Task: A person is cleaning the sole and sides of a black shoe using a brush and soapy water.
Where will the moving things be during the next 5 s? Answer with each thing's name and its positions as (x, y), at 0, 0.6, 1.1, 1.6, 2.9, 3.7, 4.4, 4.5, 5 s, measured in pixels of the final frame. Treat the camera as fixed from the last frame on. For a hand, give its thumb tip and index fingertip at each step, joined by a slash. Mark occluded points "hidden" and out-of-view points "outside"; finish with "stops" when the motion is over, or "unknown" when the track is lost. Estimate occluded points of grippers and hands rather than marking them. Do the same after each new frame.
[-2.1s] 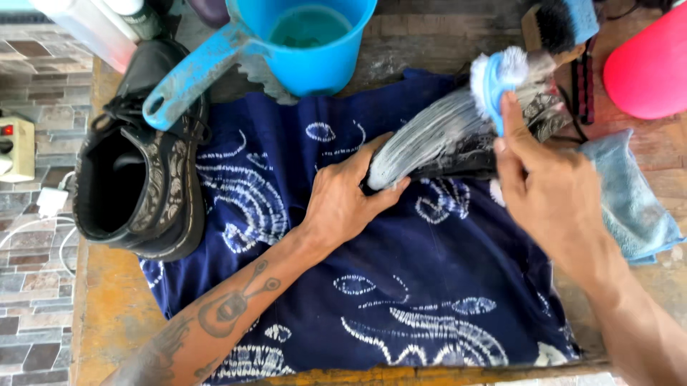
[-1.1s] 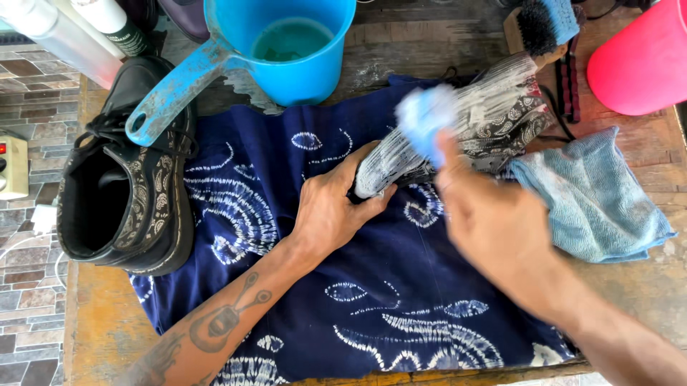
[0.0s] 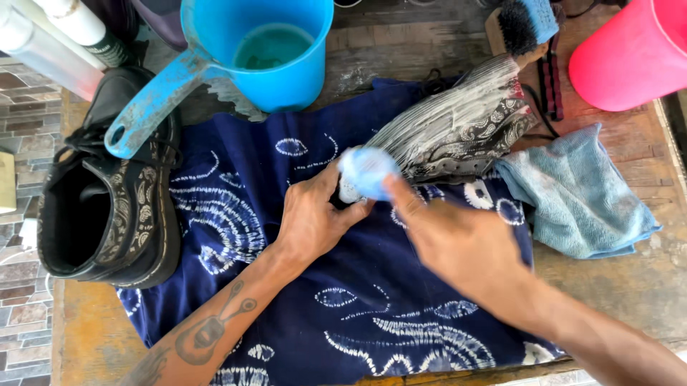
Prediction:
black paisley shoe without laces: (445, 131) (432, 137) (433, 137) (435, 140) (439, 130) (428, 138) (433, 138) (438, 129) (433, 140)
light blue scrub brush with white bristles: (389, 190) (462, 145) (463, 144) (465, 143) (401, 175) (475, 137) (464, 140) (411, 169) (454, 148)
right hand: (410, 214)/(392, 180) (463, 163)/(457, 175) (462, 166)/(460, 125) (468, 161)/(465, 121) (420, 199)/(407, 159) (478, 155)/(476, 168) (467, 167)/(471, 183) (424, 195)/(416, 151) (461, 174)/(462, 187)

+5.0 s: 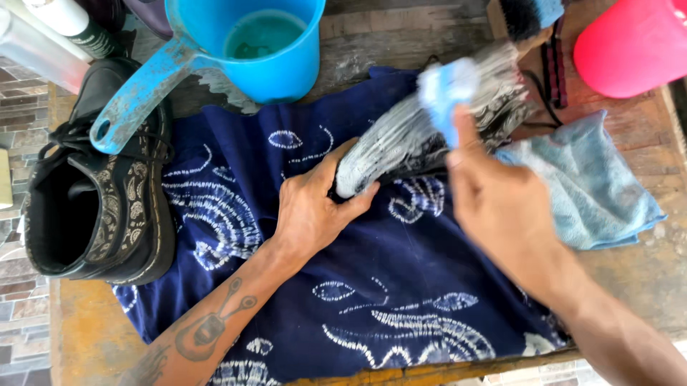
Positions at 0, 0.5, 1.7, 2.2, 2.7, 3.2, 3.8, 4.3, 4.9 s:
black paisley shoe without laces: (432, 131) (430, 129) (439, 133) (419, 146) (409, 164) (438, 131) (435, 136) (456, 112) (429, 129)
light blue scrub brush with white bristles: (454, 139) (469, 129) (492, 225) (403, 140) (273, 15) (297, 22) stops
light blue microfiber cloth: (588, 182) (588, 182) (588, 182) (588, 182) (588, 182) (564, 205) (499, 108) (354, 172) (533, 140)
left hand: (372, 186)/(353, 139) (371, 185)/(352, 140) (371, 185)/(348, 142) (369, 194)/(348, 142) (367, 186)/(346, 137) (369, 187)/(347, 144) (369, 188)/(352, 142) (348, 196)/(339, 181) (374, 192)/(349, 135)
right hand: (460, 166)/(461, 180) (471, 155)/(467, 166) (510, 240)/(508, 203) unknown

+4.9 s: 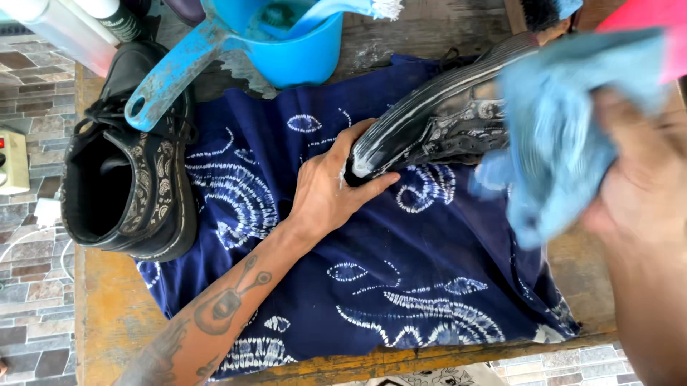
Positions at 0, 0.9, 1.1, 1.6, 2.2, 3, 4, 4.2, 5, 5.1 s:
black paisley shoe without laces: (451, 116) (450, 113) (441, 121) (388, 145) (500, 97) (436, 124) (437, 126) (480, 75) (445, 124) (419, 123)
light blue microfiber cloth: (558, 123) (569, 146) (519, 75) (449, 94) (414, 123) (501, 87) (495, 82) (440, 109) (513, 106) (470, 109)
left hand: (394, 177)/(371, 121) (393, 176)/(371, 120) (391, 173)/(373, 120) (385, 171)/(373, 121) (353, 179)/(341, 175) (386, 172)/(373, 126) (387, 179)/(373, 134) (385, 180)/(369, 136) (382, 178)/(369, 132) (383, 176)/(367, 129)
right hand: (606, 92)/(581, 66) (670, 155)/(590, 108) (517, 91)/(527, 55) (401, 156)/(409, 133) (371, 175)/(362, 177) (468, 109)/(473, 88) (461, 82)/(479, 76) (398, 135)/(399, 125) (498, 86)/(513, 94) (458, 102)/(459, 126)

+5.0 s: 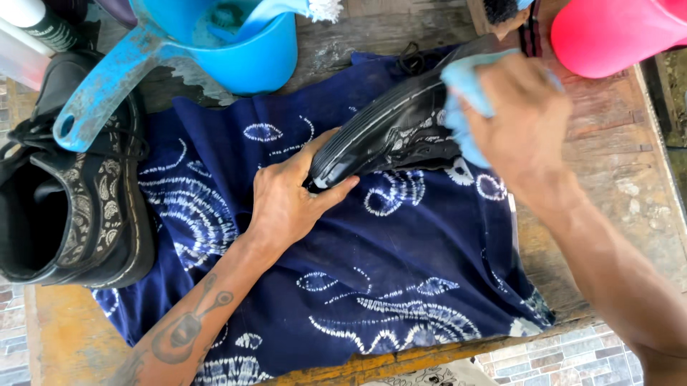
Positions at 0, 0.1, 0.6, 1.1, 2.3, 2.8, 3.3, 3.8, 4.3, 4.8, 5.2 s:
black paisley shoe without laces: (410, 120) (384, 120) (430, 100) (418, 110) (399, 88) (402, 79) (371, 82) (399, 80) (404, 93) (420, 100) (409, 108)
light blue microfiber cloth: (478, 96) (433, 103) (378, 146) (376, 173) (378, 161) (427, 146) (438, 176) (467, 203) stops
left hand: (351, 178)/(334, 132) (352, 177)/(332, 129) (338, 188)/(325, 131) (323, 181)/(328, 135) (313, 180)/(286, 102) (373, 194)/(276, 99) (368, 184)/(269, 94) (347, 168)/(300, 94) (341, 166)/(302, 97) (342, 166)/(314, 94) (329, 157)/(298, 91)
right hand: (461, 77)/(477, 85) (420, 97)/(423, 121) (330, 163)/(347, 154) (338, 205)/(322, 197) (339, 219)/(322, 209) (380, 209)/(373, 177) (397, 186)/(420, 179) (434, 68)/(466, 102) (345, 179)/(344, 170) (398, 232)/(381, 205) (501, 117)/(518, 54)

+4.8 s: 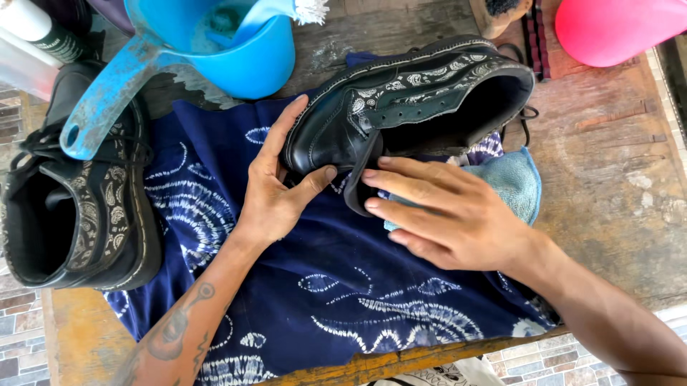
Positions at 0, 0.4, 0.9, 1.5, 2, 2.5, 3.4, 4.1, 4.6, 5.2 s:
black paisley shoe without laces: (408, 102) (400, 109) (416, 109) (396, 107) (410, 102) (410, 106) (455, 90) (342, 136) (368, 123) (412, 116)
light blue microfiber cloth: (499, 188) (499, 188) (499, 188) (499, 188) (499, 188) (499, 188) (358, 119) (398, 110) (422, 88) (592, 178)
left hand: (334, 169)/(304, 99) (321, 161)/(289, 96) (296, 155)/(267, 91) (316, 164)/(284, 98) (333, 167)/(296, 102) (336, 164)/(303, 104) (334, 177)/(305, 122) (340, 180)/(319, 131) (345, 177)/(317, 127) (348, 176)/(316, 140)
right hand: (389, 234)/(371, 207) (491, 116)/(509, 51) (597, 122)/(571, 63) (514, 95)/(514, 63) (517, 89)/(522, 53) (445, 223)/(431, 183) (313, 161)/(309, 145) (388, 131)/(378, 124) (408, 122)/(413, 95) (485, 132)/(508, 163)

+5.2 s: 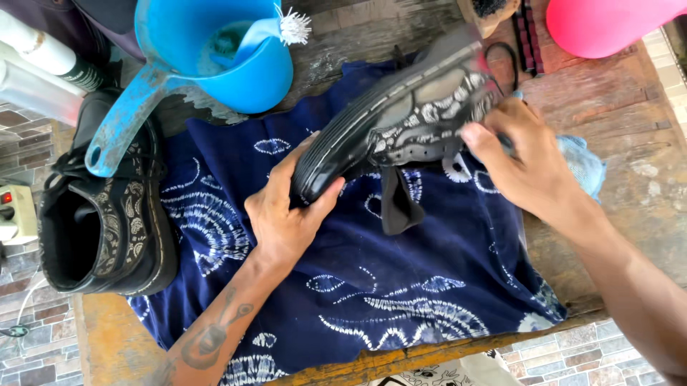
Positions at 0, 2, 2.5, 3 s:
black paisley shoe without laces: (399, 118) (327, 157) (310, 148) (307, 156)
light blue scrub brush with white bristles: (260, 32) hidden hidden outside
light blue microfiber cloth: (574, 166) (496, 209) stops
left hand: (341, 177)/(308, 145) (325, 188)/(306, 168) (310, 184)/(302, 161) (297, 185)/(291, 155)

